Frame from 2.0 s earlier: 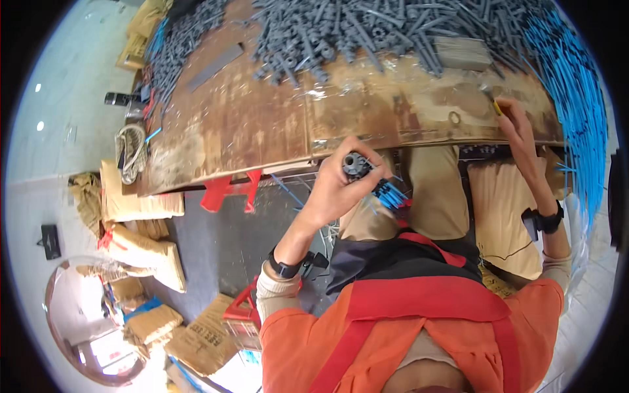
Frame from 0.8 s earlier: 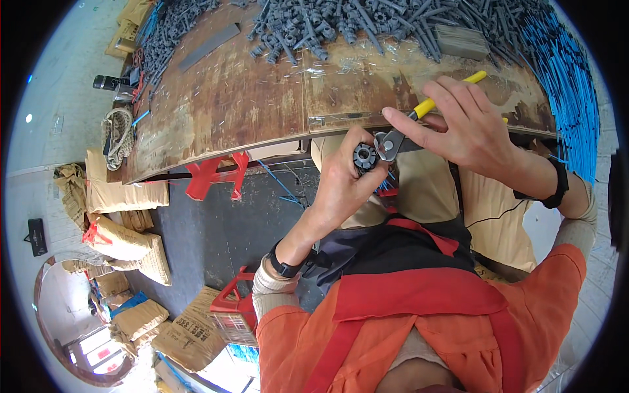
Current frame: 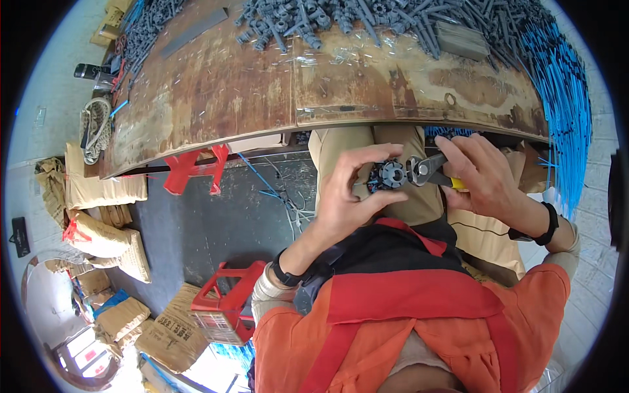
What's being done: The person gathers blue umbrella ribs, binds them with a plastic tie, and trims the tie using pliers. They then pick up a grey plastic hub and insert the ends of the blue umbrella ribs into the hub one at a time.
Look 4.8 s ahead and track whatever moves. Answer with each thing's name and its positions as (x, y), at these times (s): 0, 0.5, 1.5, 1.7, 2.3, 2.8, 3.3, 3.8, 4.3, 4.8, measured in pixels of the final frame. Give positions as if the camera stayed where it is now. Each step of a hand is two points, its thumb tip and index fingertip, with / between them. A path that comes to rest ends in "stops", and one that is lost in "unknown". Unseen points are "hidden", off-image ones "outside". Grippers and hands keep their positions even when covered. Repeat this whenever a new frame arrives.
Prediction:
bundle of blue umbrella ribs: (379, 178) (390, 178) (379, 158) (376, 160) (374, 140) (370, 139) (368, 154) (368, 162) (372, 164) (362, 157)
yellow-handled pliers: (442, 175) (451, 175) (441, 146) (422, 155) (406, 112) (410, 92) (408, 129) (415, 141) (420, 128) (412, 139)
left hand: (405, 191)/(391, 159) (395, 203)/(392, 168) (390, 160)/(392, 140) (381, 152)/(381, 137) (378, 123)/(379, 101) (375, 118)/(371, 87) (373, 133)/(371, 102) (378, 144)/(373, 126) (387, 144)/(383, 127) (372, 129)/(363, 114)
right hand: (447, 189)/(442, 140) (456, 185)/(450, 140) (461, 164)/(445, 120) (439, 181)/(422, 151) (429, 137)/(420, 107) (423, 108)/(429, 69) (421, 144)/(423, 135) (424, 150)/(429, 163) (445, 148)/(450, 139) (418, 149)/(404, 127)

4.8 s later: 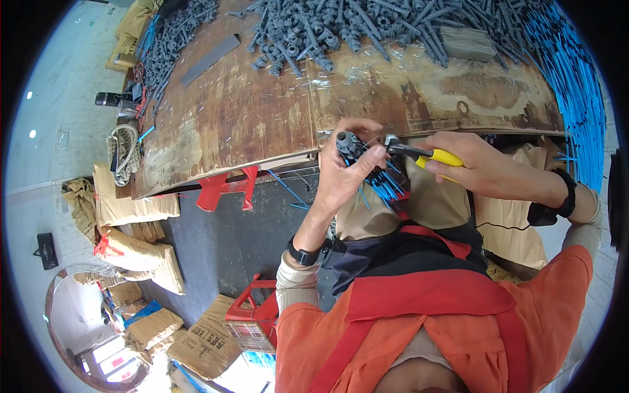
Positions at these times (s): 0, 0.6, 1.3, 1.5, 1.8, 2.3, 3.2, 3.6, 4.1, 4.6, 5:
bundle of blue umbrella ribs: (377, 177) (381, 182) (382, 180) (382, 186) (392, 182) (383, 177) (384, 179) (379, 191) (380, 193) (379, 194) (371, 182)
yellow-handled pliers: (423, 155) (420, 161) (418, 154) (420, 157) (427, 147) (420, 142) (416, 147) (411, 172) (415, 172) (417, 169) (423, 130)
left hand: (384, 149)/(375, 136) (393, 173)/(387, 144) (395, 165)/(387, 132) (392, 174)/(389, 137) (405, 179)/(405, 127) (399, 171)/(395, 131) (397, 176)/(391, 132) (393, 186)/(381, 161) (397, 190)/(380, 169) (393, 182)/(383, 165) (376, 145)/(361, 121)
right hand: (429, 165)/(415, 144) (428, 175)/(420, 162) (434, 161)/(409, 128) (442, 163)/(415, 125) (441, 170)/(435, 128) (437, 170)/(438, 129) (434, 160)/(439, 128) (426, 188)/(430, 189) (430, 193)/(440, 178) (431, 189)/(440, 173) (430, 155)/(440, 129)

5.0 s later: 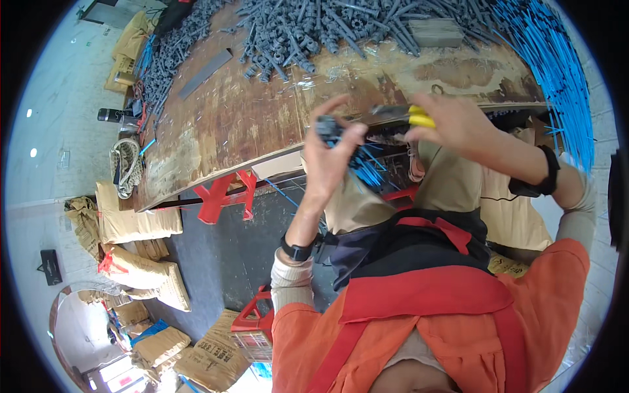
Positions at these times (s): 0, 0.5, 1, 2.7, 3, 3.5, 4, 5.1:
bundle of blue umbrella ribs: (360, 161) (427, 142) (450, 163) (407, 165) (361, 150) (359, 144) (373, 159) (391, 209)
yellow-handled pliers: (408, 115) (455, 76) stops
left hand: (362, 126)/(347, 107) (225, 152)/(251, 149) (370, 167)/(372, 154) (405, 200)/(403, 189) (369, 196)/(372, 186) (363, 192)/(370, 179) (373, 200)/(374, 188) (393, 230)/(393, 215)
right hand: (415, 134)/(423, 110) (417, 213)/(404, 199) (446, 171)/(441, 152) (421, 188)/(414, 184) (424, 123)/(419, 125) (395, 10)/(386, 9) (394, 17)/(381, 14) (401, 197)/(398, 195)

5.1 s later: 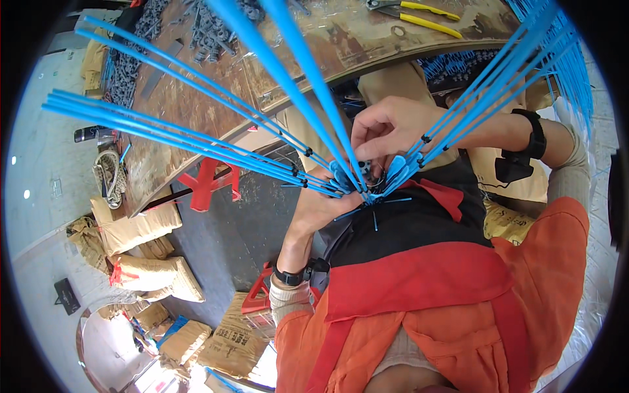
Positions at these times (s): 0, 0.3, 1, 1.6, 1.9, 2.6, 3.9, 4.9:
bundle of blue umbrella ribs: (359, 172) (354, 187) (351, 186) (349, 150) (361, 149) (351, 178) (350, 180) (352, 136)
grey plastic hub: (371, 169) (363, 176) (358, 175) (361, 154) (365, 151) (355, 173) (354, 179) (353, 144)
left hand: (364, 194)/(362, 178) (365, 196)/(356, 180) (359, 191)/(353, 170) (364, 171)/(354, 155) (351, 179)/(352, 161) (344, 192)/(342, 174) (345, 184)/(336, 174) (312, 178)/(301, 168)
right hand: (361, 157)/(361, 155) (363, 167)/(361, 166) (361, 165)/(359, 167) (381, 149)/(357, 135) (372, 167)/(366, 143) (366, 185)/(359, 163) (365, 187)/(351, 169) (355, 152)/(346, 140)

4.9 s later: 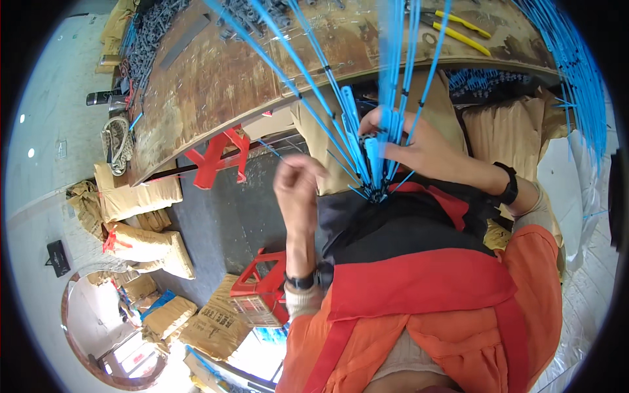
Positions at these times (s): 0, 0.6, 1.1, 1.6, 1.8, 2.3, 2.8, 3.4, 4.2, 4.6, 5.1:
bundle of blue umbrella ribs: (371, 133) (363, 123) (368, 120) (368, 133) (369, 148) (364, 159) (369, 155) (347, 105) (350, 167) stops
yellow-handled pliers: (447, 25) (447, 25) (447, 25) (447, 25) (447, 25) (447, 25) (447, 25) (439, 25) (422, 168) (419, 168) (412, 170)
grey plastic hub: (371, 140) (360, 133) (369, 127) (367, 140) (365, 159) (361, 172) (364, 166) (361, 169) (356, 173) (356, 171) (360, 171)
left hand: (324, 169)/(314, 157) (365, 151)/(348, 135) (381, 140)/(362, 123) (372, 157)/(366, 140) (374, 167)/(366, 151) (372, 182)/(361, 166) (377, 170)/(372, 157) (374, 142)/(370, 130) (385, 187)/(385, 157) (388, 190)/(388, 157) (390, 197)/(391, 166)
right hand: (372, 148)/(364, 136) (365, 144)/(362, 125) (415, 111)/(386, 97) (429, 104)/(390, 111) (400, 136)/(387, 140) (383, 175)/(380, 173) (386, 174)/(385, 170) (458, 36)/(458, 15) (426, 177)/(407, 159) (429, 175)/(408, 157) (429, 187)/(415, 160)

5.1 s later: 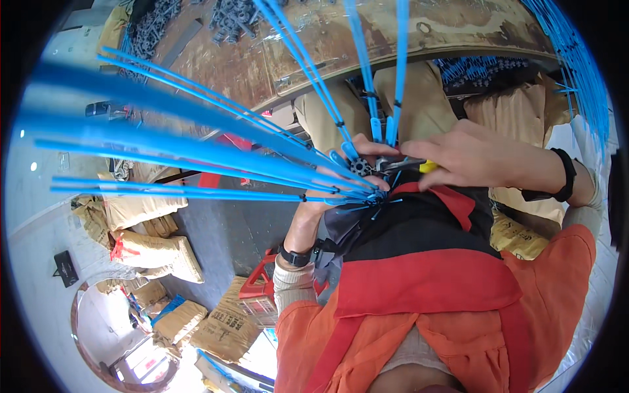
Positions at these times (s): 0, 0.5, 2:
yellow-handled pliers: (413, 164) (408, 155) (411, 183)
left hand: (392, 192)/(392, 160) (380, 177)/(375, 144) (381, 188)/(384, 161)
right hand: (432, 180)/(416, 154) (432, 167)/(422, 132) (423, 206)/(424, 194)

